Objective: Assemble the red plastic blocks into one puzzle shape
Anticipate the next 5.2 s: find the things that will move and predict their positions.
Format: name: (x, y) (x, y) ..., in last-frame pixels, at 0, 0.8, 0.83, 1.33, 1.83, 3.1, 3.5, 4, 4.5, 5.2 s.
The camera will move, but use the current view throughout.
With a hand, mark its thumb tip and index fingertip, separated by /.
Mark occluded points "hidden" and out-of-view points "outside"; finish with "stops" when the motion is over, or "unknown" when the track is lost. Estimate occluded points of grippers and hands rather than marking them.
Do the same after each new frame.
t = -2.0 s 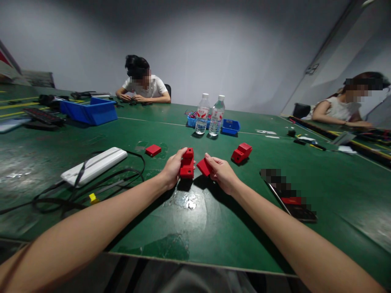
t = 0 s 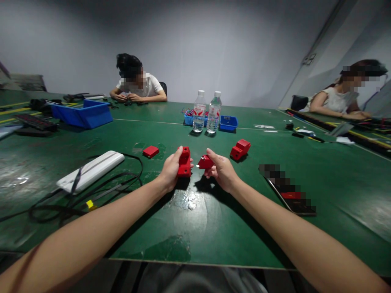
flat red square block: (205, 163) (203, 159) (203, 159) (196, 161) (195, 162) (201, 161) (199, 161) (192, 165) (200, 162) (201, 160)
right hand: (206, 149)/(206, 160) (206, 152)/(205, 158) (206, 152)/(205, 158) (196, 165)/(196, 159) (196, 171)/(201, 151) (205, 154)/(205, 158) (202, 158)/(201, 156) (198, 169)/(193, 160) (204, 166)/(204, 161) (203, 161)/(203, 156)

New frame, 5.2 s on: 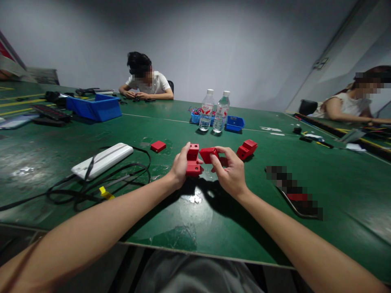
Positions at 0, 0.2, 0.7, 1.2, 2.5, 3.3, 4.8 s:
left hand: (190, 142)/(198, 152) (192, 143)/(198, 152) (202, 149)/(198, 149) (208, 158)/(196, 147) (208, 158)/(197, 147) (204, 150)/(198, 149) (197, 146)/(198, 148)
right hand: (212, 157)/(212, 152) (212, 156)/(212, 153) (209, 158)/(214, 160) stops

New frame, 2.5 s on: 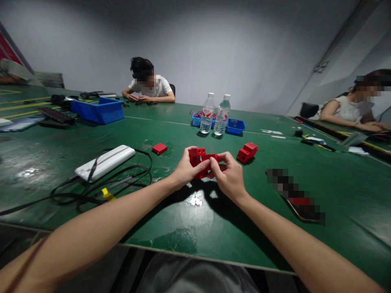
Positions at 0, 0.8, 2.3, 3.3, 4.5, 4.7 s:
red U-shaped block: (197, 160) (197, 164) (197, 165) (198, 165) (197, 167) (199, 168)
flat red square block: (211, 160) (211, 162) (212, 164) (211, 163) (204, 166) (205, 166)
left hand: (209, 161)/(198, 150) (204, 153)/(199, 152) (198, 148)/(199, 151) (198, 149)/(199, 153) (207, 154)/(205, 154) (205, 153)/(205, 157)

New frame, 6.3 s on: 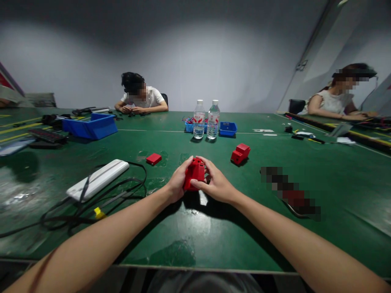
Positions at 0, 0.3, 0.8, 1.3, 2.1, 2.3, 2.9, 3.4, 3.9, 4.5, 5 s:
left hand: (193, 158)/(202, 162) (193, 157)/(202, 161) (195, 157)/(200, 163) (200, 162)/(200, 161) stops

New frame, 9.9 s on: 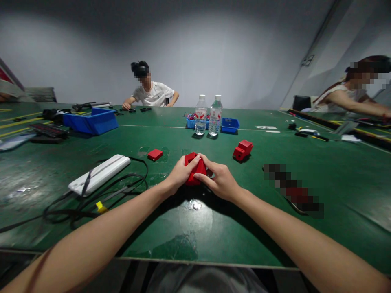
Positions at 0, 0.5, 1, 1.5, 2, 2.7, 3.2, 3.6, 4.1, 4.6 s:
flat red square block: (201, 168) (201, 165) (202, 165) hidden hidden (199, 175) stops
left hand: (201, 155)/(198, 159) (201, 154)/(198, 160) (199, 153)/(200, 157) (209, 167)/(208, 161) (209, 174)/(205, 164) (205, 167)/(201, 159) (206, 166)/(203, 161) (207, 165)/(201, 162) (205, 162)/(200, 160) (204, 164)/(201, 159)
right hand: (196, 175)/(196, 155) (199, 170)/(196, 154) (197, 172)/(195, 155) (190, 192)/(196, 149) (191, 189)/(199, 149) (191, 191)/(192, 157) (195, 180)/(193, 160) (194, 182)/(194, 162) stops

